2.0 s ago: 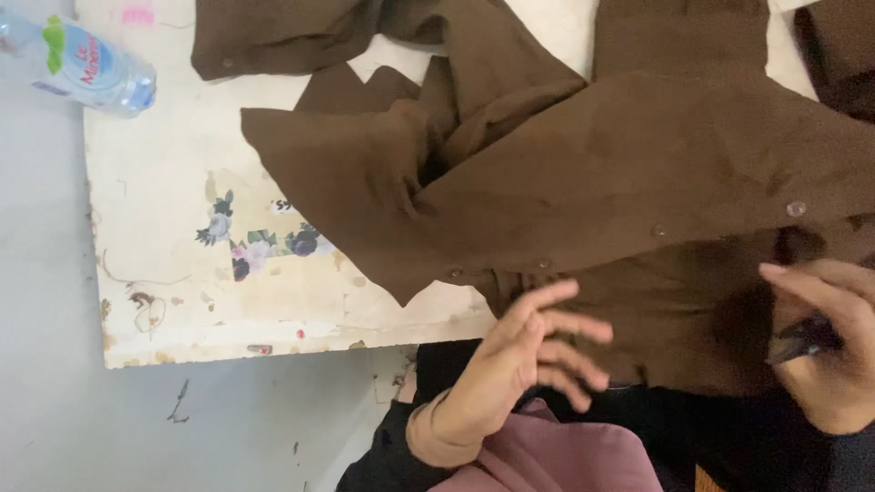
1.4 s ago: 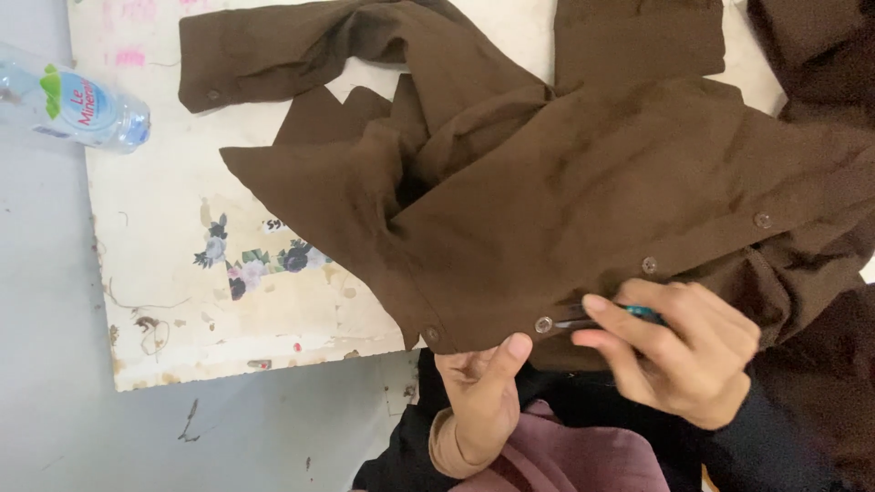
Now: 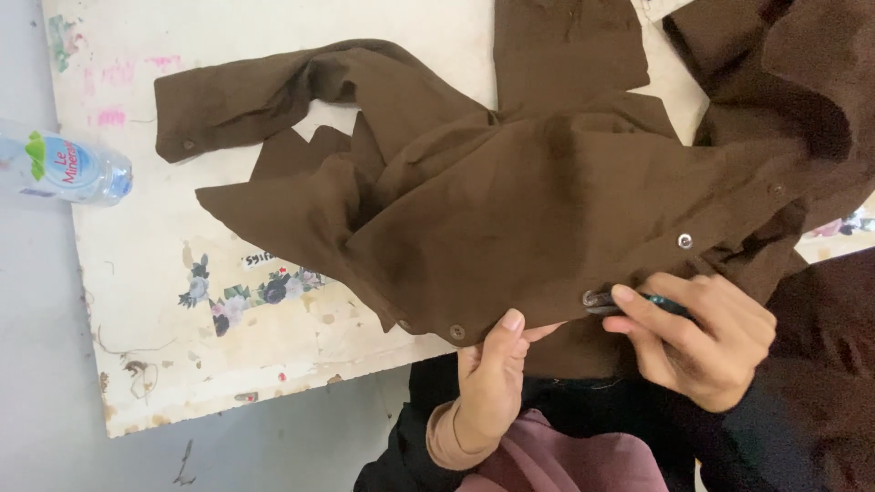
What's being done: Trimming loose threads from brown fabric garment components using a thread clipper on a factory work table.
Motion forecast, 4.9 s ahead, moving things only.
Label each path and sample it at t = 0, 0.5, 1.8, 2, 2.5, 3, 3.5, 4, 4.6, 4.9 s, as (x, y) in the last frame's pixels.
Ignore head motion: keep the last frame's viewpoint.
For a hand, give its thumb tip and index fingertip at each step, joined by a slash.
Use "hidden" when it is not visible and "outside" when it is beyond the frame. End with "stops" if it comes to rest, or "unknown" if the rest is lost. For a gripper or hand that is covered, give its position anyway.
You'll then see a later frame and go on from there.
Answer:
thread clipper: (632, 302) (749, 323) (695, 306) (668, 307) (656, 317) (713, 285) (712, 338) (691, 325) (657, 335) (673, 341)
brown button-up shirt: (513, 225) (514, 225) (534, 236) (535, 234) (534, 233) (539, 243) (535, 236) (533, 250) (528, 252) (525, 253)
left hand: (514, 313)/(508, 275) (551, 323)/(532, 286) (576, 310)/(587, 317) (573, 310)/(581, 321) (579, 311)/(586, 335) (472, 295)/(440, 270) (579, 313)/(619, 334) (553, 315)/(527, 282) (554, 326)/(516, 285) (552, 328)/(528, 296)
right hand: (609, 315)/(618, 293) (745, 319)/(771, 305) (650, 309)/(674, 289) (630, 313)/(645, 289) (624, 327)/(633, 308) (694, 263)/(670, 240) (692, 296)/(692, 311) (656, 336)/(680, 305) (622, 342)/(630, 326) (642, 338)/(643, 333)

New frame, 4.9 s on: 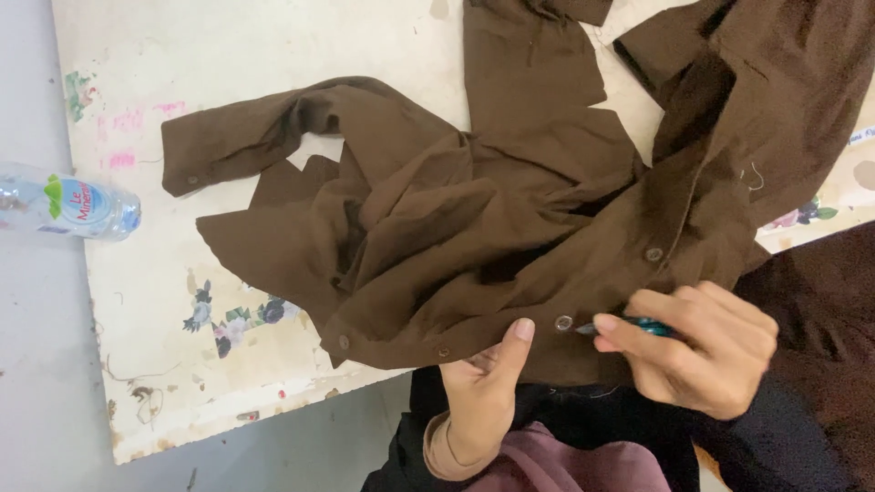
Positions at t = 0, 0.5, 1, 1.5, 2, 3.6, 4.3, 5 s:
thread clipper: (626, 327) (637, 321) (708, 294) (627, 321) (646, 320) hidden (568, 305) (520, 305)
brown button-up shirt: (499, 260) (506, 255) (515, 248) (517, 249) (517, 246) (457, 223) (443, 220) (440, 221)
left hand: (524, 326)/(499, 297) (557, 389)/(557, 407) (551, 312)/(561, 313) (546, 315)/(550, 319) (552, 319)/(557, 321) (421, 381)/(429, 376) (466, 299)/(468, 305) (466, 318)/(470, 329)
right hand: (601, 327)/(599, 321) (645, 309)/(591, 296) (644, 257)/(627, 263) (598, 329)/(623, 296) (618, 316)/(627, 302) unknown

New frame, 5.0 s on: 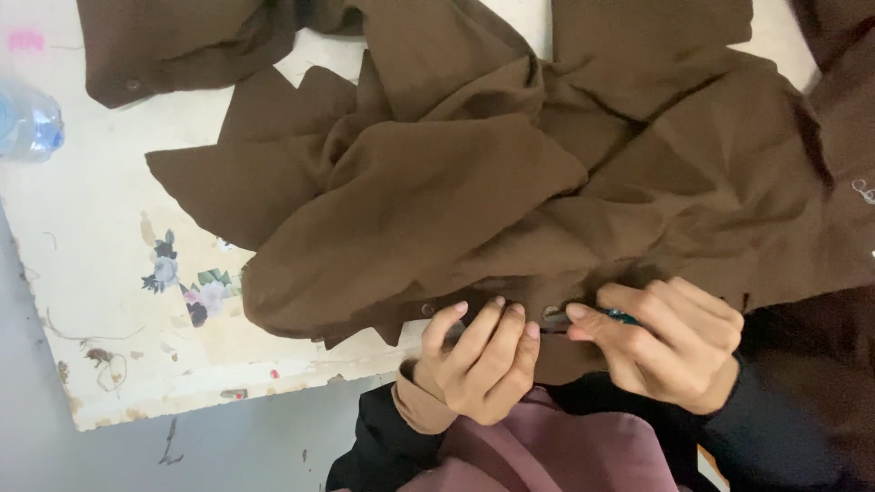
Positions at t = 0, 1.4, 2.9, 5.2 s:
thread clipper: (599, 318) (702, 326) (850, 426) hidden
brown button-up shirt: (520, 205) (543, 217) (631, 240) hidden
left hand: (527, 329)/(529, 341) (536, 308)/(508, 315) (548, 318)/(558, 326) (139, 335)/outside
right hand: (574, 329)/(578, 314) (715, 285)/(676, 275) (809, 364)/(821, 369) unknown

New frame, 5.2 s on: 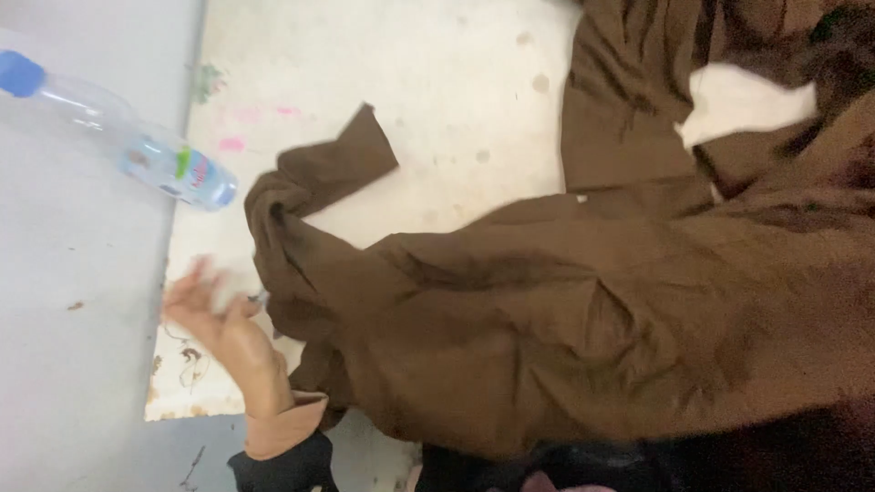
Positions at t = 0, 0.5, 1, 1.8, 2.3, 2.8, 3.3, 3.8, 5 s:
thread clipper: hidden (726, 268) (763, 259) hidden hidden hidden (585, 202) (653, 31) hidden
brown button-up shirt: hidden (545, 317) (555, 309) (648, 408) hidden hidden hidden hidden hidden
brown button-up shirt: (629, 109) (629, 109) (629, 109) (629, 109) (629, 109) (643, 103) (583, 161) (601, 60) (520, 80)
left hand: (259, 310)/(190, 277) (499, 330)/(486, 258) (494, 324)/(476, 256) (500, 303)/(489, 244) (616, 204)/(629, 142) (560, 286)/(555, 289) (564, 139)/(548, 73) (529, 16)/(523, 11) (442, 29)/outside

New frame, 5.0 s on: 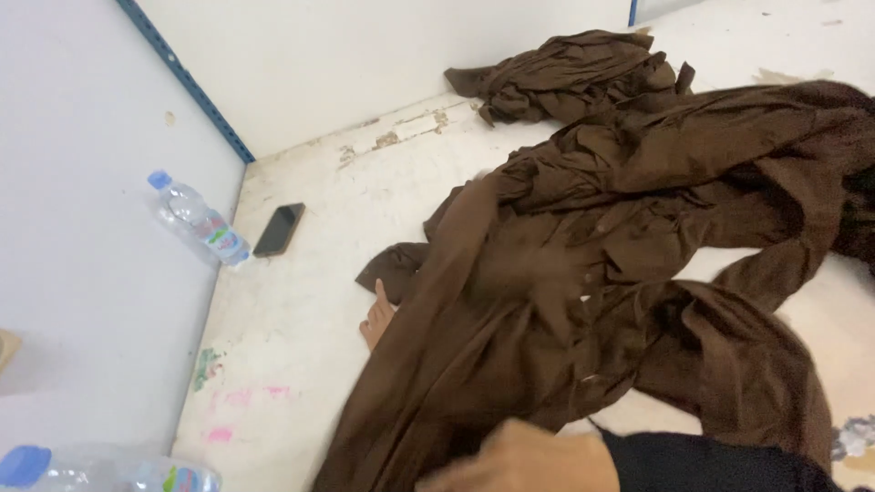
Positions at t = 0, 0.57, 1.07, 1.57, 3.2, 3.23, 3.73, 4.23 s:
thread clipper: hidden (596, 300) (640, 275) (635, 308) hidden hidden (653, 354) hidden
brown button-up shirt: (479, 342) (499, 335) (530, 320) (481, 361) outside outside outside (400, 467)
brown button-up shirt: (684, 164) (684, 164) (684, 164) (684, 164) (705, 261) (705, 263) (682, 269) (669, 250)
left hand: (412, 304)/(374, 282) (402, 307)/(372, 286) (493, 324)/(449, 287) (350, 342)/(333, 327) outside outside outside/(453, 485) (395, 477)/(386, 467)

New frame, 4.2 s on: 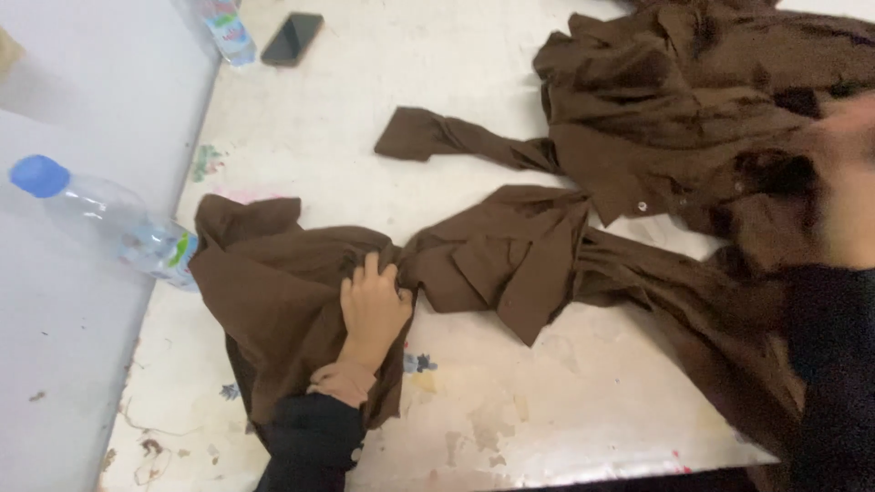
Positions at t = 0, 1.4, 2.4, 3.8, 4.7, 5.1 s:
thread clipper: hidden hidden (529, 145) (551, 181) (578, 329) (569, 358)
brown button-up shirt: (424, 267) (451, 260) (463, 98) (477, 97) (505, 213) (506, 226)
left hand: (398, 291)/(390, 281) (429, 490)/(410, 376) (461, 130)/(461, 122) (440, 328)/(477, 315) (475, 301)/(474, 331) (525, 329)/(521, 297)
right hand: (696, 183)/(698, 166) (815, 355)/(806, 338) (530, 152)/(532, 123) (543, 170)/(547, 181) (539, 303)/(534, 298) (545, 322)/(538, 320)

